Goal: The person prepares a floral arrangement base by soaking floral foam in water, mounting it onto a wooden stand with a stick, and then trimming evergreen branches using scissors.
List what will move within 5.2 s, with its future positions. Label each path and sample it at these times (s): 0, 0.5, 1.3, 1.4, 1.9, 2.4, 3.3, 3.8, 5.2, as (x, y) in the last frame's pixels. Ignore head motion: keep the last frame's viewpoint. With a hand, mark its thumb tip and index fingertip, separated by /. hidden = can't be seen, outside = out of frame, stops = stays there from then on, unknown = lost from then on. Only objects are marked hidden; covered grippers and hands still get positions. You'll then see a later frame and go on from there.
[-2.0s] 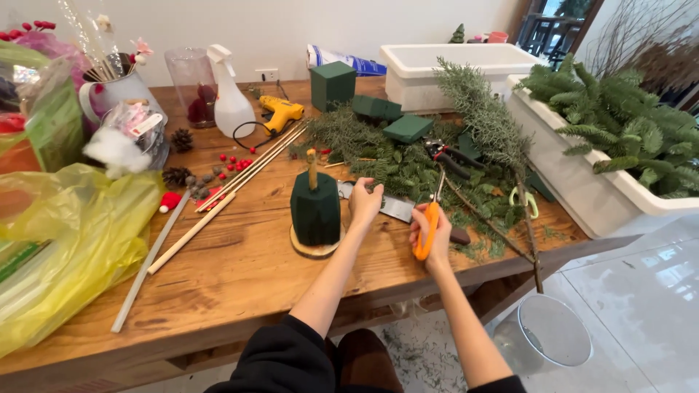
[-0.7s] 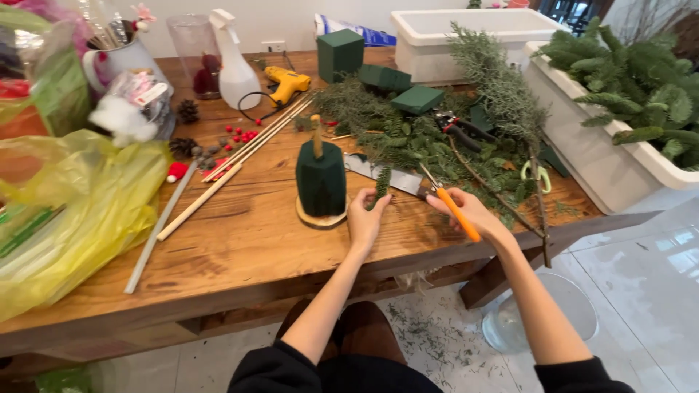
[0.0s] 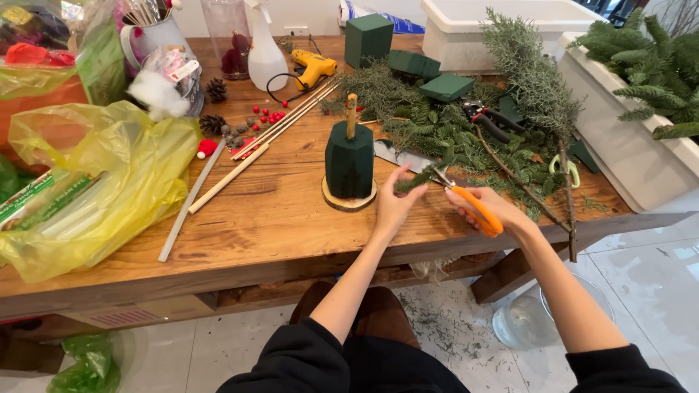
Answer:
orange-handled scissors: (469, 203) (468, 206) (465, 210) (465, 209) (475, 199) (512, 182) (498, 145) (482, 145) (482, 181)
small fir sprig: hidden hidden hidden hidden hidden (436, 131) (425, 141) (428, 142) (434, 145)
left hand: (422, 185)/(411, 167) (427, 186)/(414, 170) (424, 193)/(415, 183) (422, 192)/(413, 183) (423, 150)/(429, 135) (450, 140)/(452, 132) (443, 151)/(439, 134) (435, 122)/(424, 123) (432, 127)/(425, 133)
right hand: (447, 195)/(454, 208) (443, 204)/(451, 209) (441, 205)/(448, 209) (439, 206)/(447, 208) (455, 195)/(462, 192) (487, 186)/(498, 173) (473, 144)/(485, 139) (457, 141)/(469, 135) (455, 181)/(468, 181)

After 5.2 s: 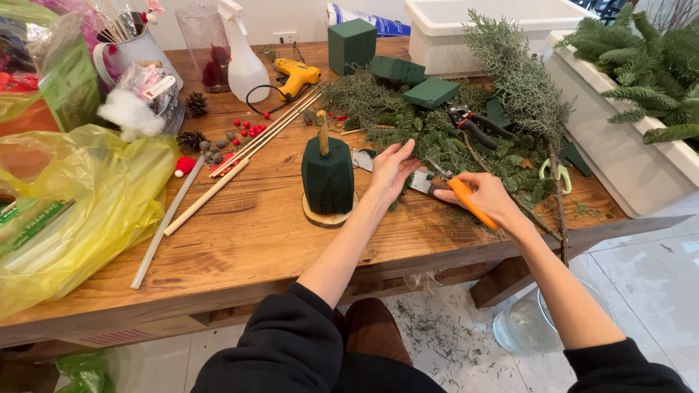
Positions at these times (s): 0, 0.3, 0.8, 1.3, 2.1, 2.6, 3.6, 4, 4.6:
orange-handled scissors: (464, 196) (467, 192) (471, 193) (471, 195) (437, 205) (422, 212) (429, 213) stops
small fir sprig: (416, 156) (414, 154) (418, 151) (418, 153) (315, 234) (305, 226) (301, 222) (300, 221) (293, 215)
left hand: (412, 138)/(407, 144) (407, 136)/(403, 140) (416, 134)/(410, 134) (416, 135)/(410, 139) (342, 231)/(327, 230) (311, 227)/(301, 224) (312, 227)/(303, 215) (307, 225)/(301, 218) (298, 221)/(294, 213)
right hand: (437, 196)/(451, 194) (444, 190)/(451, 190) (447, 174)/(453, 194) (444, 180)/(457, 198) (413, 216)/(425, 200) (409, 221)/(420, 198) (329, 223)/(361, 174) (315, 230)/(359, 172) (319, 232)/(358, 178)

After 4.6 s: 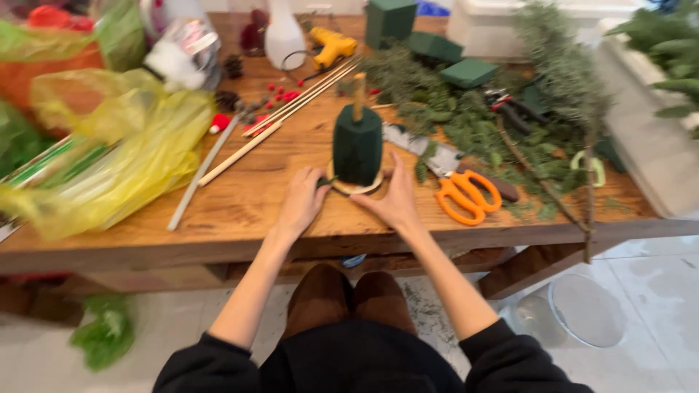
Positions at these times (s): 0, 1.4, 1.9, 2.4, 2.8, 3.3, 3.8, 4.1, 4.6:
small fir sprig: (323, 182) (326, 187) (328, 183) (331, 179) (334, 180) (339, 179) (326, 180) stops
left hand: (328, 188)/(325, 180) (330, 191)/(326, 186) (333, 185)/(330, 184) (337, 181)/(333, 180) (339, 183)/(333, 182) (345, 183)/(338, 181) (295, 178)/(298, 174) (321, 189)/(317, 182) (317, 186)/(322, 186)
right hand: (350, 200)/(392, 151) (338, 167)/(370, 124) (340, 169)/(370, 125) (340, 168)/(371, 124) (341, 167)/(372, 124) (340, 168)/(371, 126) (341, 168)/(373, 125) (413, 167)/(422, 143) (453, 195)/(468, 170)

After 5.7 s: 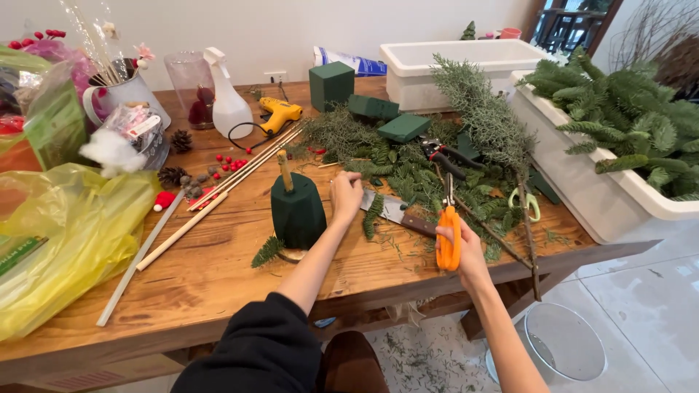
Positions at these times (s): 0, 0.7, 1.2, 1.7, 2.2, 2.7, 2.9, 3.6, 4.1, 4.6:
orange-handled scissors: (449, 229) (412, 220) (394, 254) (394, 254) (394, 254) (394, 254) (394, 254) (394, 254) (394, 254) (404, 236)
wispy juniper sprig: (360, 169) (393, 193) (376, 236) (308, 249) (317, 266) (321, 265) (317, 263) (320, 264) (263, 266) (251, 251)
left hand: (357, 182)/(361, 178) (367, 196)/(367, 182) (360, 213)/(366, 191) (317, 224)/(314, 217) (329, 253)/(329, 246) (332, 247)/(335, 243) (329, 245)/(334, 240) (336, 250)/(339, 231) (281, 253)/(278, 250) (270, 233)/(266, 235)
right hand: (435, 228)/(438, 213) (415, 223)/(428, 201) (386, 235)/(383, 227) (316, 247)/(321, 239) (350, 227)/(343, 230) (355, 228)/(348, 231) (359, 227)/(350, 233) (349, 250)/(348, 241) (376, 232)/(384, 228) (427, 233)/(428, 206)

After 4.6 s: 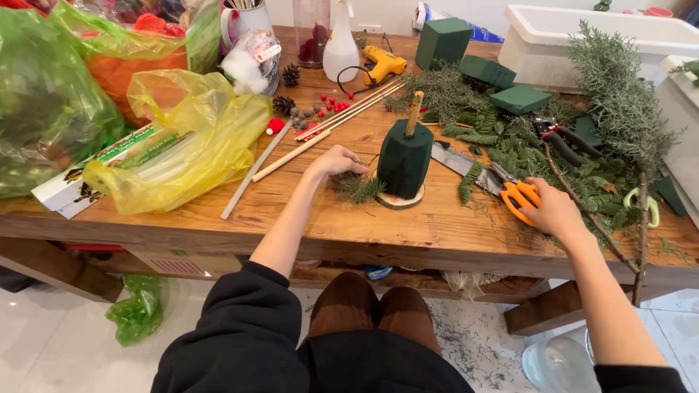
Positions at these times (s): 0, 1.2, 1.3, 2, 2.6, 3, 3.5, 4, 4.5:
orange-handled scissors: (518, 196) (539, 233) (538, 233) (511, 206) (501, 207) stops
wispy juniper sprig: (348, 183) (448, 208) (449, 209) (362, 180) (354, 174) (355, 176) (363, 176) (355, 169) (362, 172)
left hand: (370, 171)/(363, 172) (466, 199)/(458, 201) (467, 200)/(459, 202) (386, 173)/(385, 169) (367, 175)/(365, 170) (370, 175)/(368, 173) (377, 173)/(375, 169) (357, 136)/(355, 130) (374, 174)/(371, 168)
right hand: (522, 206)/(529, 180) (508, 240)/(513, 224) (507, 241)/(512, 223) (503, 214)/(516, 190) (400, 184)/(431, 150) (393, 181)/(419, 150) stops

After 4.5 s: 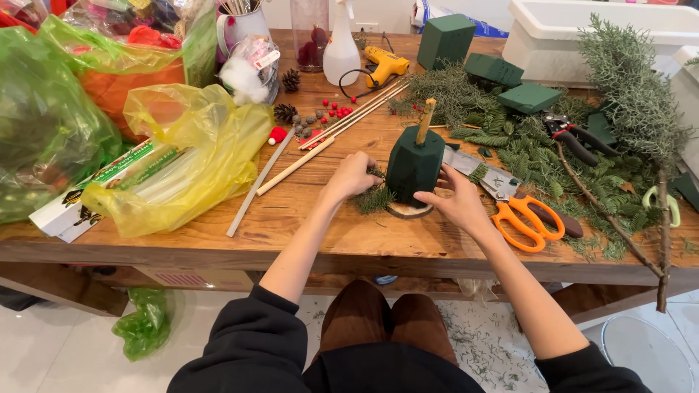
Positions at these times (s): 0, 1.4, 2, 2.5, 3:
orange-handled scissors: (523, 217) (522, 220) (529, 210) (538, 207) (537, 207)
flat green floral foam slab: (530, 97) (530, 97) (530, 97) (546, 87) (470, 71)
left hand: (383, 182)/(379, 176) (381, 168)/(381, 167) (566, 154)/(573, 139) (554, 97)/(521, 65) (539, 127)/(534, 98)
right hand: (409, 195)/(433, 159) (519, 220)/(526, 199) (507, 220)/(524, 196) (517, 220)/(529, 199) (516, 220)/(528, 199)

